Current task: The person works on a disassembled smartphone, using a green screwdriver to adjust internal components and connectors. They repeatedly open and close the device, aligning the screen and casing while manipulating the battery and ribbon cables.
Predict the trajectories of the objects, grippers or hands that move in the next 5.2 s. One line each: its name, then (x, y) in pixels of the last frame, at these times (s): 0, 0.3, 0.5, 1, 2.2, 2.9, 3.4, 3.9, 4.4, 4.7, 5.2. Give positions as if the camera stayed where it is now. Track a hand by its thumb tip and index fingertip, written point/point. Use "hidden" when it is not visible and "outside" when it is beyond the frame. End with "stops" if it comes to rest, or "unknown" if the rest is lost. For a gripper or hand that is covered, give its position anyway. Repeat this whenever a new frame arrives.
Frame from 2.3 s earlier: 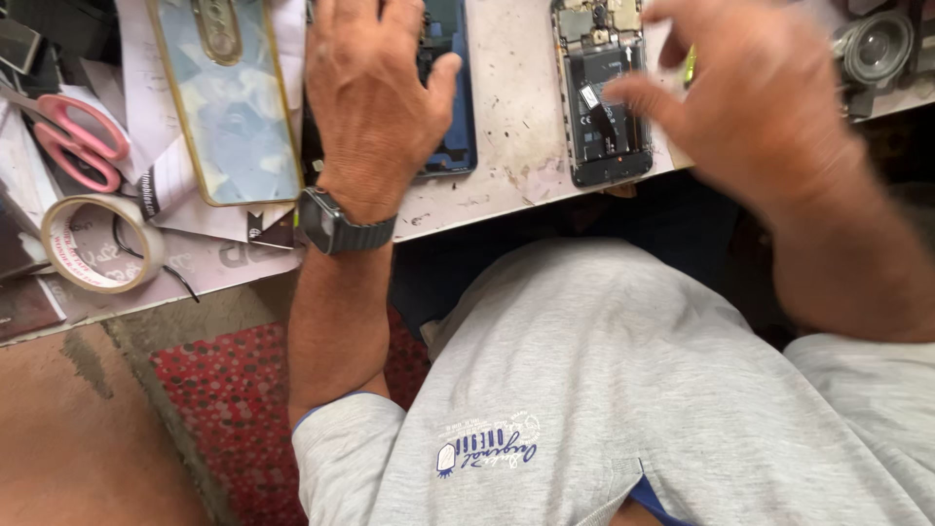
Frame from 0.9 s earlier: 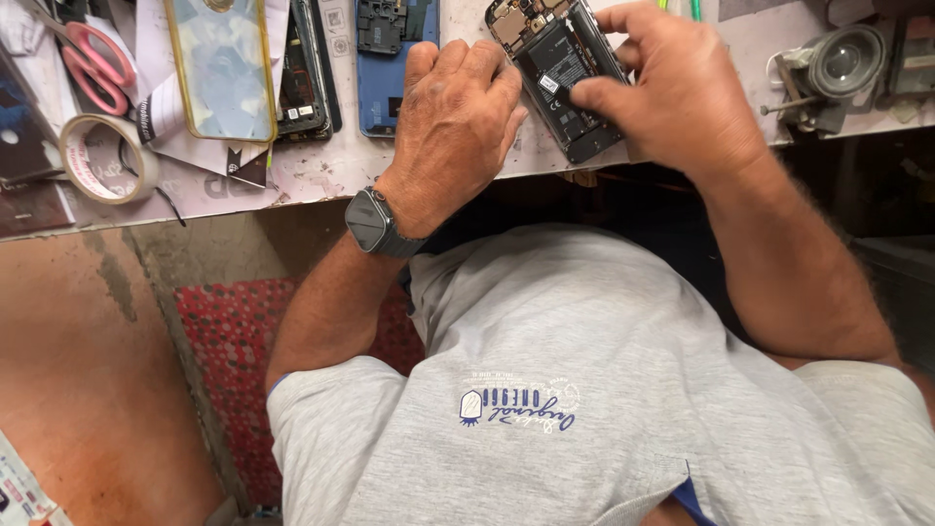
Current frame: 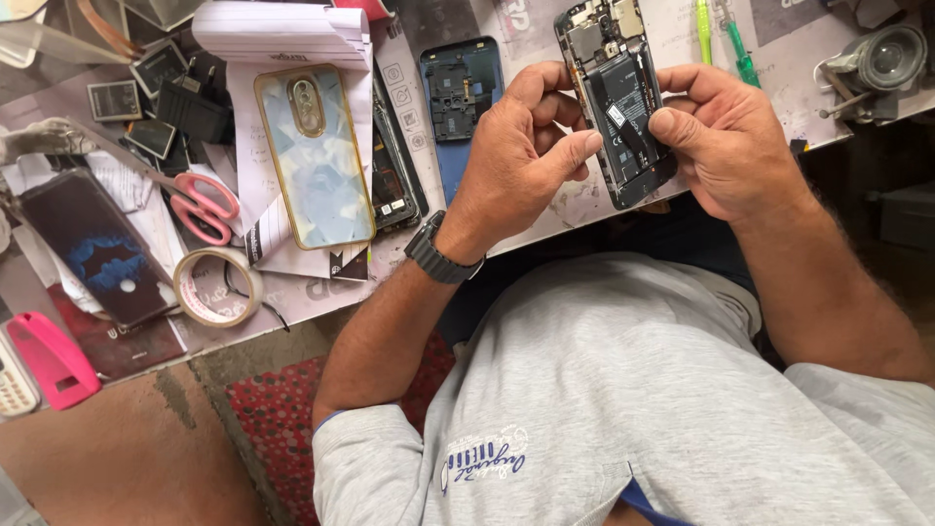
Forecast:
disassembled smartphone with exposed battery: (615, 99) (620, 98) (615, 91) (603, 78) (605, 100) (594, 110) (601, 112) (607, 120) (616, 127) stops
blue phone back cover: (462, 114) (462, 114) (462, 114) (462, 114) (462, 114) (450, 106) (415, 118) stops
left hand: (595, 136)/(586, 78) (600, 130)/(592, 72) (599, 127)/(594, 61) (607, 127)/(601, 66) (583, 146)/(590, 88) (483, 144)/(481, 105) (536, 129)/(525, 78) (534, 90)/(548, 48) unknown
right hand: (662, 114)/(641, 83) (672, 115)/(651, 89) (660, 104)/(637, 77) (647, 88)/(608, 73) (646, 124)/(646, 85) (623, 124)/(636, 70) (628, 127)/(648, 77) (635, 140)/(658, 96) (636, 168)/(668, 150) (652, 157)/(680, 141) (658, 144)/(686, 133)

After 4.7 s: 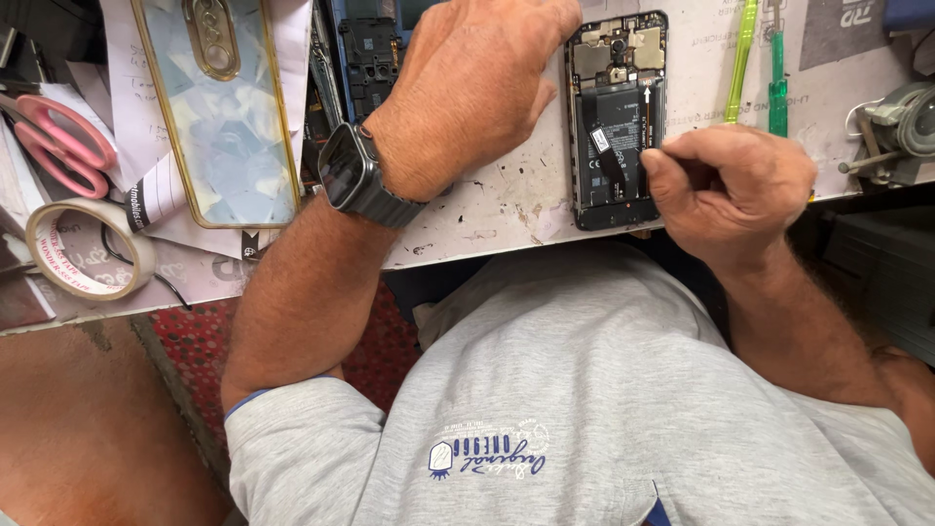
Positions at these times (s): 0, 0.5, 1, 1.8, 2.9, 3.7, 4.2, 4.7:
disassembled smartphone with exposed battery: (617, 120) (614, 123) (610, 123) (613, 117) (602, 119) (584, 107) (584, 99) (589, 110)
left hand: (547, 73)/(570, 16) (542, 76)/(568, 22) (536, 72)/(562, 25) (542, 66)/(565, 11) (540, 78)/(552, 19) (526, 76)/outside (525, 66)/(529, 18) (529, 58)/(501, 70)
right hand: (643, 159)/(676, 147) (653, 147)/(686, 139) (654, 151)/(687, 142) (653, 140)/(686, 136) (566, 245)/(631, 159) (562, 223)/(608, 161) (568, 210)/(618, 152) (595, 207)/(646, 155)

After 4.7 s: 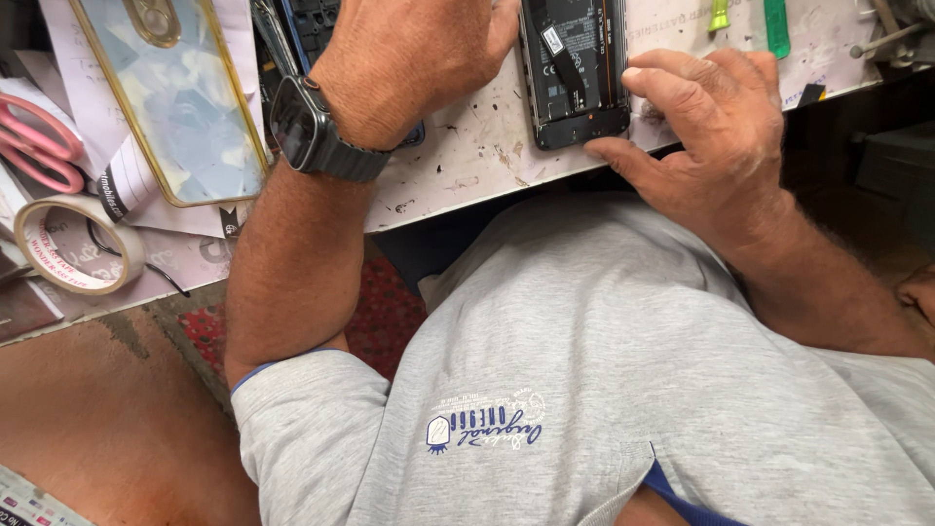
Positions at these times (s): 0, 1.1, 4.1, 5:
disassembled smartphone with exposed battery: (573, 44) (570, 55) (558, 42) outside
left hand: outside/(476, 16) (488, 8)/(467, 27) (502, 29)/(476, 0) (488, 22)/outside
right hand: (592, 149)/(638, 82) (597, 154)/(638, 111) (598, 134)/(630, 77) (556, 101)/(562, 46)

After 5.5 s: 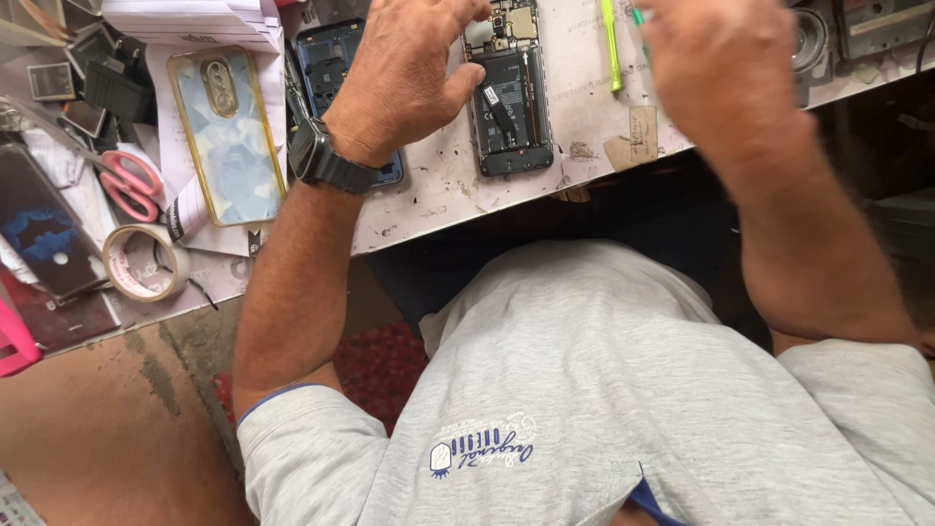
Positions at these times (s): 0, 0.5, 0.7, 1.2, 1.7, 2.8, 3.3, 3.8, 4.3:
disassembled smartphone with exposed battery: (507, 83) (518, 90) (522, 92) (524, 105) (526, 109) (538, 116) stops
lime green screwdriver: (611, 41) (606, 25) (605, 27) (643, 22) (634, 4) (630, 6) (594, 39) (606, 12) (620, 21)
left hand: (478, 71)/(484, 12) (516, 92)/(503, 23) (526, 98)/(514, 15) (523, 114)/(516, 23) (521, 116)/(518, 24) (495, 65)/(485, 55) (492, 68)/(493, 56) (493, 65)/(496, 42) (513, 68)/(495, 63)
right hand: (657, 23)/(664, 24) (616, 64)/(630, 27) (619, 55)/(625, 1) (721, 3)/(698, 12) (660, 57)/(638, 47) (659, 37)/(688, 4) (636, 82)/(652, 39) (655, 48)/(663, 17) (659, 53)/(668, 21)

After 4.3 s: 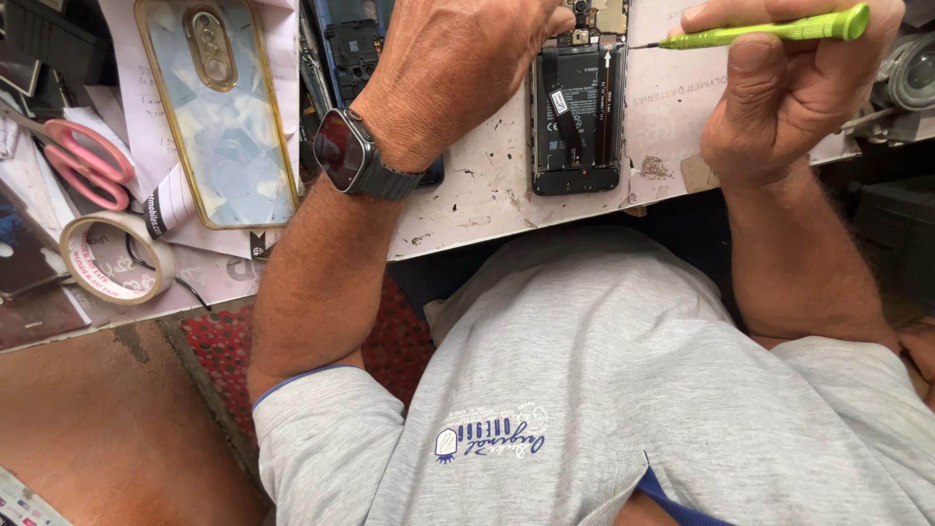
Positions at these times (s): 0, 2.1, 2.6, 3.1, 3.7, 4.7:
disassembled smartphone with exposed battery: (579, 88) (579, 40) (577, 44) (614, 120) (593, 92) (626, 123)
lime green screwdriver: (760, 34) (728, 60) stops
left hand: (555, 25)/(533, 15) (562, 155)/(548, 101) (572, 163)/(550, 106) (563, 79)/(555, 26) (556, 26)/outside (598, 98)/(603, 47)
right hand: (750, 48)/(769, 7) outside outside (576, 30)/(542, 61) (591, 123)/outside (618, 181)/(583, 44)

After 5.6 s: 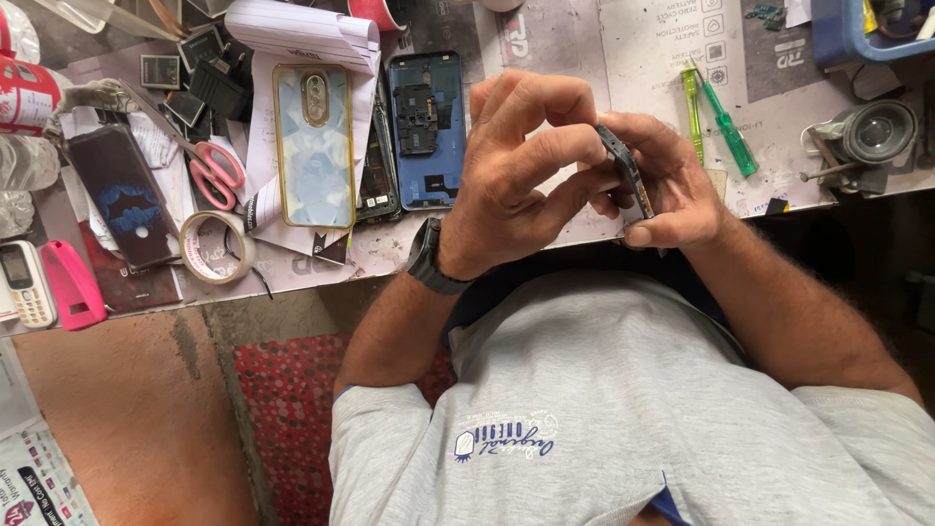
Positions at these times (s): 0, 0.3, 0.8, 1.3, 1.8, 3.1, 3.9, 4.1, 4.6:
disassembled smartphone with exposed battery: (628, 178) (630, 177) (631, 176) (614, 183) (608, 165) (587, 155) (587, 145) stops
left hand: (624, 179)/(606, 157) (627, 183)/(607, 158) (624, 176)/(608, 149) (593, 161)/(571, 134) (577, 140)/(569, 115) (542, 152)/(549, 131) (537, 151)/(557, 98) stops
right hand: (633, 237)/(600, 123) (636, 235)/(601, 123) (634, 232)/(598, 122) (614, 222)/(575, 123) (606, 200)/(573, 108) (572, 218)/(582, 99) (562, 216)/(586, 95) stops

